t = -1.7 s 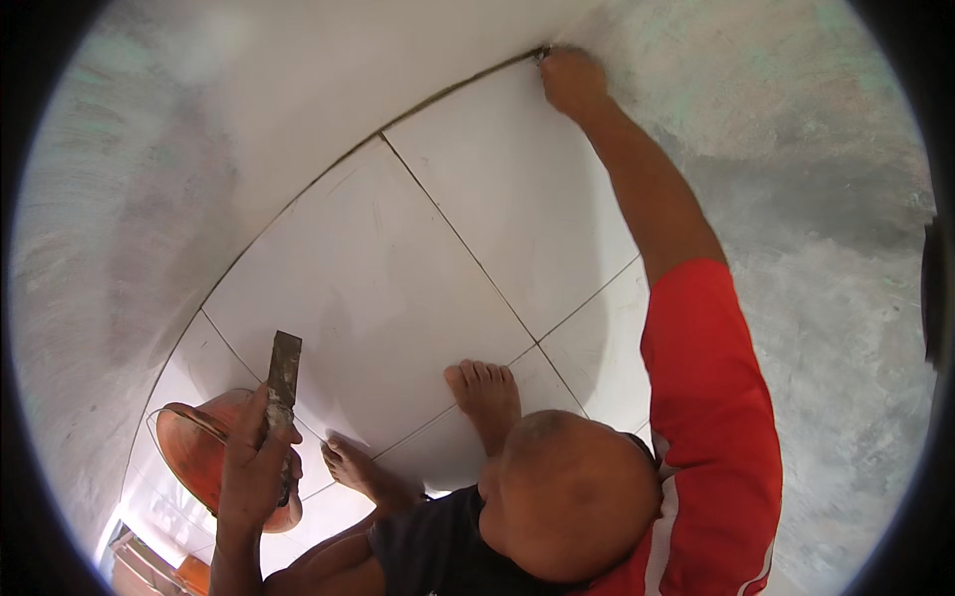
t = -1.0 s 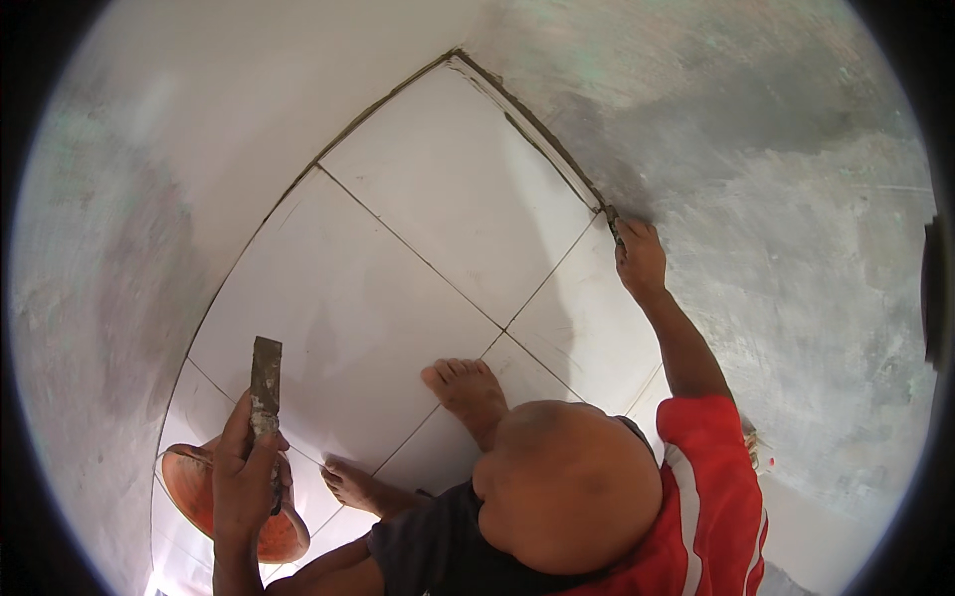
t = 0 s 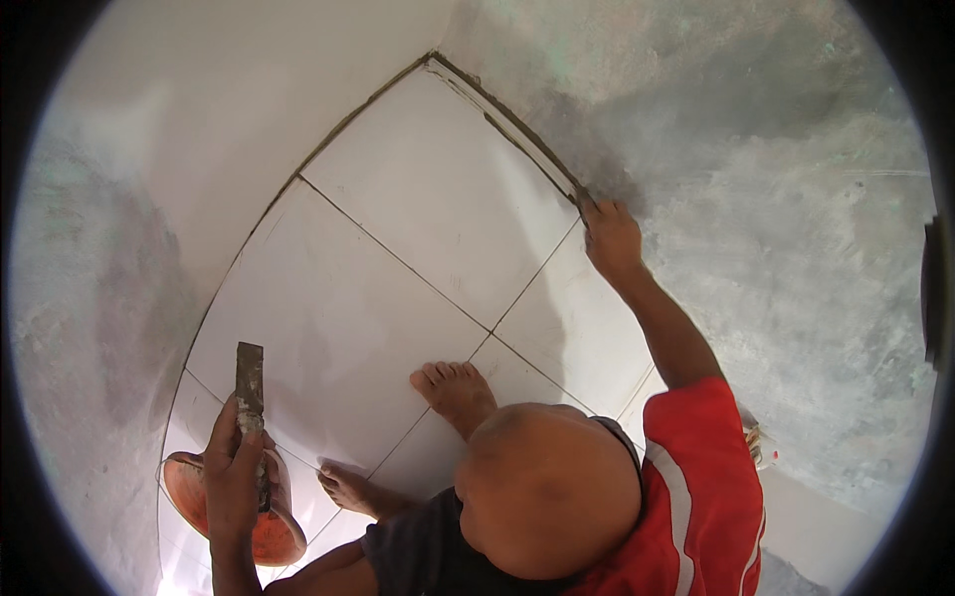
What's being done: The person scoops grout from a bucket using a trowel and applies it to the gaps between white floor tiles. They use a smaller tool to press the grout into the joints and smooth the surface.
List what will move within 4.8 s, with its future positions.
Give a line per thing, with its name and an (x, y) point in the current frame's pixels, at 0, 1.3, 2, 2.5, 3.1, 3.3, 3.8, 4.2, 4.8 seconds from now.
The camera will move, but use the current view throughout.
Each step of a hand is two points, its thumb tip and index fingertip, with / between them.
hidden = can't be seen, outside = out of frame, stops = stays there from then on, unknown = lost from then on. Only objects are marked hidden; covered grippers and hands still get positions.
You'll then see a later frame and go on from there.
narrow metal putty knife: (251, 411) (302, 397) (285, 398) (301, 396) (277, 407) (265, 401) stops
small dark grout scraper: (585, 204) (331, 302) (344, 364) (348, 379) (587, 212) (593, 211) (594, 212) (480, 115) (589, 204)
left hand: (256, 437)/(246, 394) (303, 415)/(307, 375) (278, 407)/(288, 371) (302, 419)/(300, 373) (276, 426)/(274, 388) (267, 423)/(262, 384) stops
right hand: (593, 224)/(584, 205) (349, 332)/(327, 296) (384, 375)/(338, 364) (381, 387)/(341, 377) (592, 233)/(585, 208) (598, 236)/(588, 212) (601, 234)/(593, 211) (489, 141)/(482, 127) (593, 223)/(588, 206)

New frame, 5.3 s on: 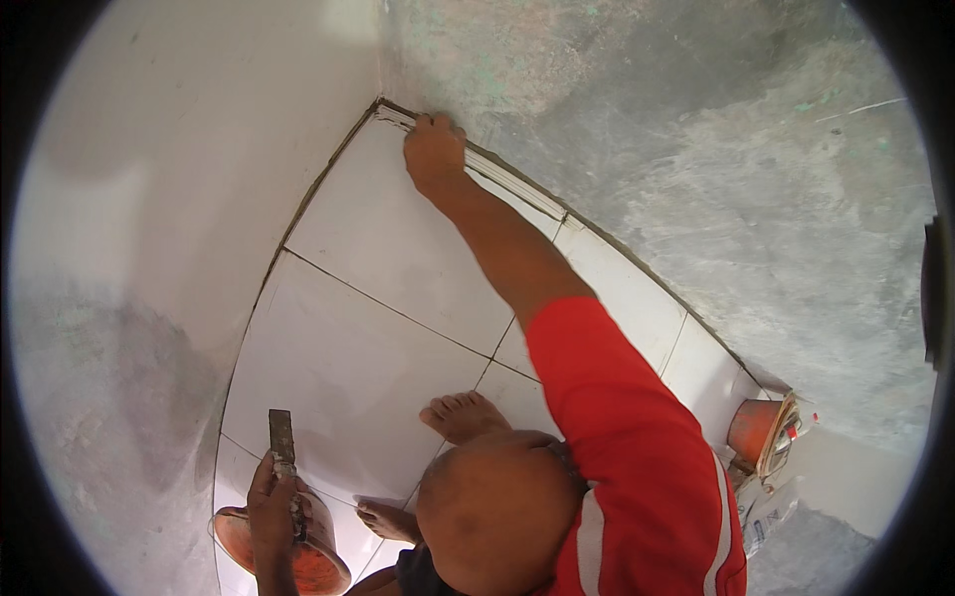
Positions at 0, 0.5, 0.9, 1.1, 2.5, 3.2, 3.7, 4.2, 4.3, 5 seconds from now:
narrow metal putty knife: (284, 462) (287, 458) (296, 443) (292, 461) (289, 546) (218, 484) (277, 461) (297, 455) stops
small dark grout scraper: (416, 127) (593, 223) (354, 350) (301, 408) (355, 380) (228, 463) (501, 284) (574, 220) (585, 227) (517, 175)
left hand: (288, 476)/(281, 451) (292, 471)/(286, 443) (300, 461)/(297, 424) (293, 471)/(295, 435) (290, 558)/(286, 533) (263, 513)/(213, 486) (290, 515)/(274, 474) (310, 507)/(294, 463) stops
right hand: (417, 150)/(419, 144) (590, 246)/(584, 231) (376, 370)/(348, 340) (337, 418)/(295, 412) (370, 390)/(346, 374) (236, 459)/(217, 442) (503, 304)/(498, 280) (584, 241)/(574, 222) (597, 247)/(585, 227) (530, 197)/(522, 184)

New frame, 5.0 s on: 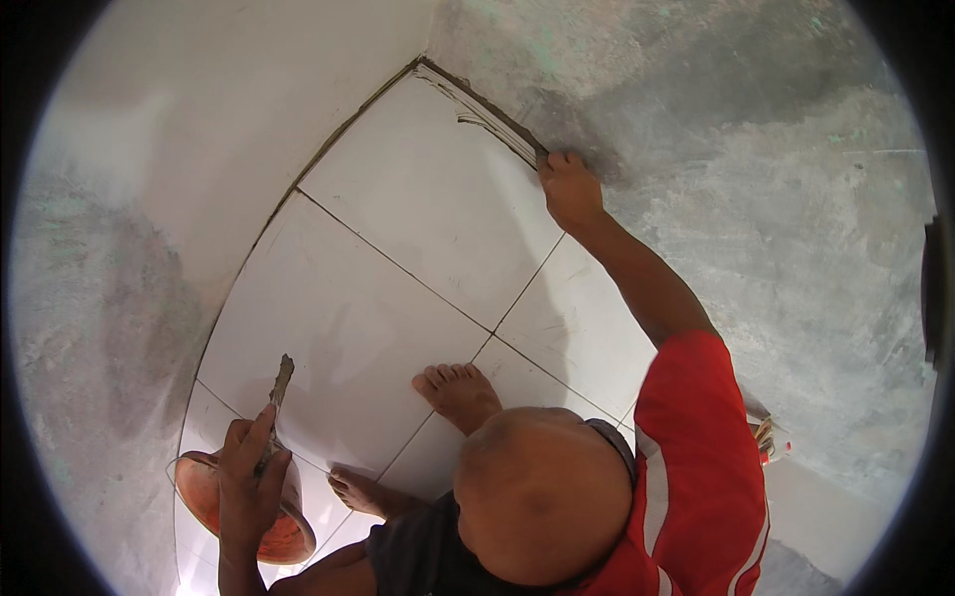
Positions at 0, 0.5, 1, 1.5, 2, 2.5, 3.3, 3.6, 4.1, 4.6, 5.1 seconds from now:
narrow metal putty knife: (276, 404) (264, 407) (251, 398) (252, 396) (256, 399) (263, 392) (268, 387) (258, 393) (262, 394) stops
small dark grout scraper: (543, 158) (563, 196) (606, 244) (527, 165) (458, 88) (475, 120) (359, 124) (333, 195) (612, 262) (512, 146) (407, 68)
left hand: (280, 465)/(270, 414) (274, 464)/(259, 416) (261, 454)/(246, 403) (261, 454)/(246, 406) (264, 454)/(251, 405) (272, 446)/(258, 399) (278, 441)/(264, 393) (268, 453)/(253, 402) (268, 447)/(257, 401) stops
right hand: (553, 181)/(547, 168) (573, 224)/(565, 198) (598, 255)/(608, 240) (520, 172)/(529, 168) (431, 107)/(436, 103) (465, 130)/(476, 127) (356, 136)/(362, 131) (334, 211)/(335, 198) (603, 265)/(608, 264) (501, 153)/(512, 153) (403, 78)/(409, 79)

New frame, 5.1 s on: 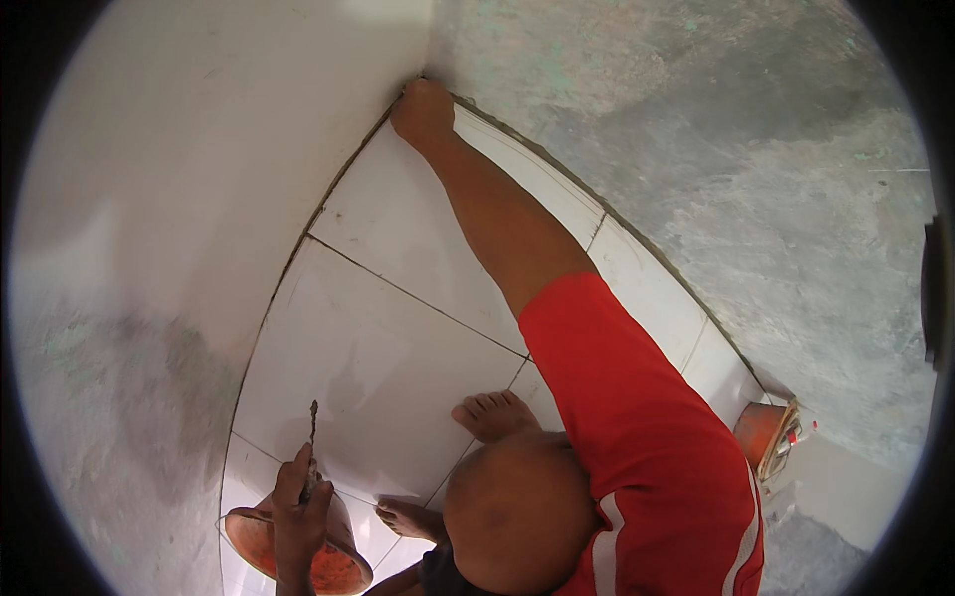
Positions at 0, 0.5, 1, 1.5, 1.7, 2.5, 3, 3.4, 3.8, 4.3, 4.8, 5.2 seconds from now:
narrow metal putty knife: (310, 444) (293, 446) (291, 471) (310, 451) (316, 457) (321, 461) (306, 483) (297, 479) (294, 478) (292, 479) (298, 472) (295, 468)
small dark grout scraper: (406, 89) (302, 287) (306, 344) (333, 349) (308, 396) (360, 415) (540, 199) (579, 186) (553, 157) (556, 166) (447, 104) (633, 221)
left hand: (324, 491)/(307, 449) (309, 478)/(291, 442) (295, 484)/(286, 456) (309, 466)/(309, 434) (307, 464)/(317, 430) (327, 480)/(323, 441) (311, 497)/(307, 467) (301, 495)/(295, 462) (297, 495)/(289, 463) (295, 495)/(286, 463) (299, 485)/(294, 459) (296, 481)/(288, 452)
right hand: (404, 100)/(410, 101) (314, 299)/(313, 292) (313, 362)/(304, 342) (343, 370)/(322, 338) (329, 404)/(293, 388) (377, 420)/(343, 417) (548, 216)/(540, 194) (583, 198)/(573, 181) (566, 182)/(551, 165) (570, 191)/(555, 168) (455, 130)/(454, 118) (625, 249)/(619, 221)

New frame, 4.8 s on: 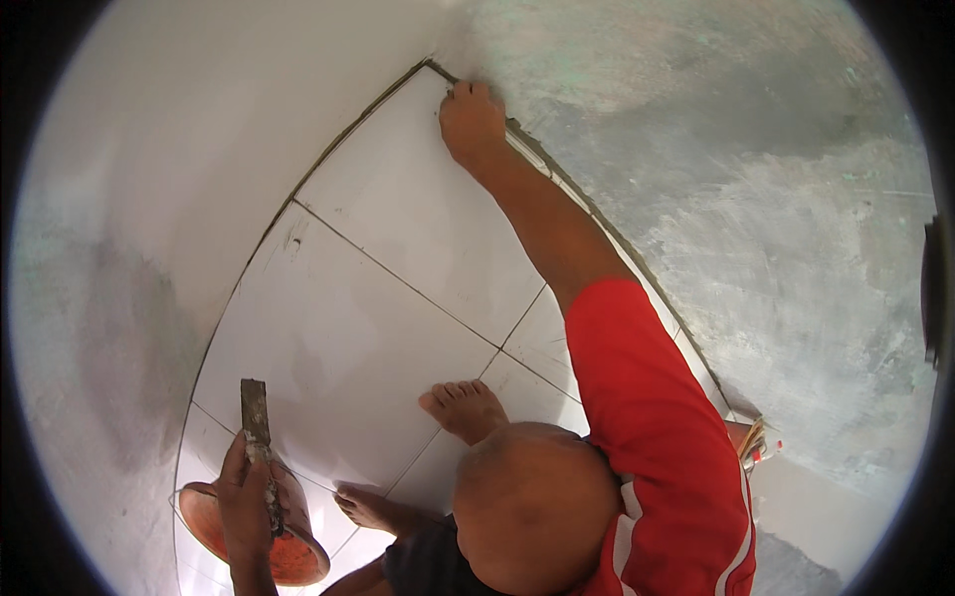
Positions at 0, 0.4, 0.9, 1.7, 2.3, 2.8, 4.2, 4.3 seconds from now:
narrow metal putty knife: (258, 446) (256, 441) (251, 445) (254, 476) (263, 508) (268, 457) (229, 452) (229, 448)
small dark grout scraper: (452, 92) (617, 228) (579, 225) (383, 121) (260, 335) (233, 350) (241, 425) (238, 429)
left hand: (258, 459)/(256, 432) (256, 455)/(250, 424) (254, 462)/(244, 427) (260, 490)/(257, 461) (271, 519)/(255, 499) (265, 450)/(275, 449) (252, 467)/(216, 436) (254, 467)/(219, 437)
right hand: (456, 118)/(456, 107) (607, 254)/(604, 227) (581, 247)/(584, 220) (381, 129)/(386, 128) (268, 343)/(258, 329) (244, 360)/(226, 349) (242, 417)/(238, 413) (237, 421)/(233, 418)

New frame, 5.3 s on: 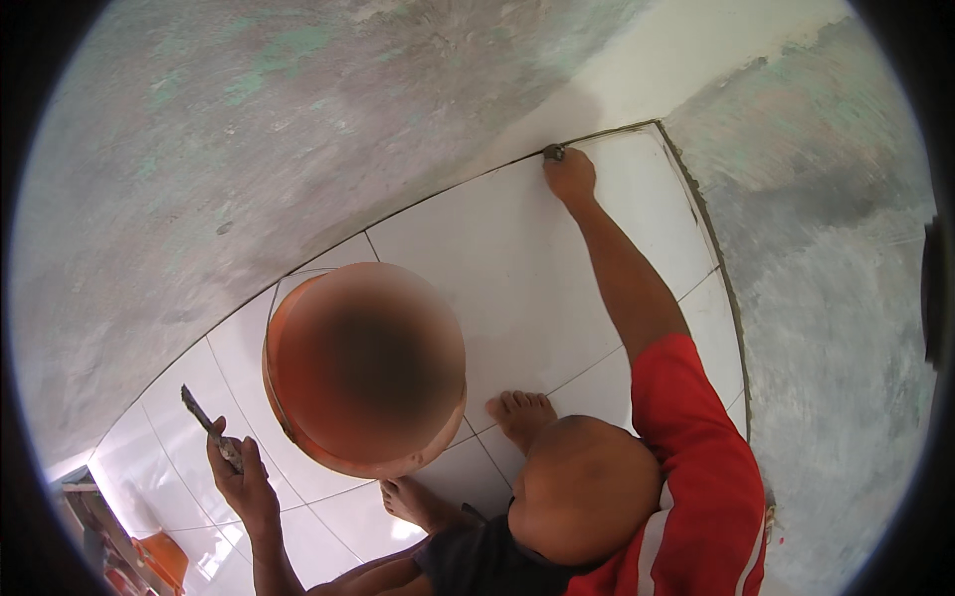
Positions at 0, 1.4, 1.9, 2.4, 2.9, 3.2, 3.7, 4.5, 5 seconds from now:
narrow metal putty knife: (218, 437) (216, 424) (230, 407) (243, 401) (205, 454) (200, 453) (282, 444) (298, 431) (276, 420)
small dark grout scraper: (554, 153) (553, 158) (478, 187) (418, 215) (421, 250) (369, 291) (295, 376) (333, 353) (365, 401)
orange bucket of grout: (366, 370) (366, 370) (366, 370) (358, 379) (280, 417) (270, 425) stops
left hand: (246, 444)/(222, 420) (242, 424)/(222, 403) (255, 411)/(241, 393) (273, 408)/(254, 388) (213, 449)/(204, 441) (208, 462)/(210, 447) (276, 434)/(302, 437) (302, 439)/(321, 428) (279, 420)/(298, 411)
right hand: (543, 164)/(547, 169) (547, 164)/(556, 163) (486, 191)/(495, 185) (421, 223)/(426, 217) (430, 246)/(419, 242) (384, 299)/(368, 282) (339, 395)/(293, 380) (366, 365)/(330, 348) (395, 397)/(362, 393)

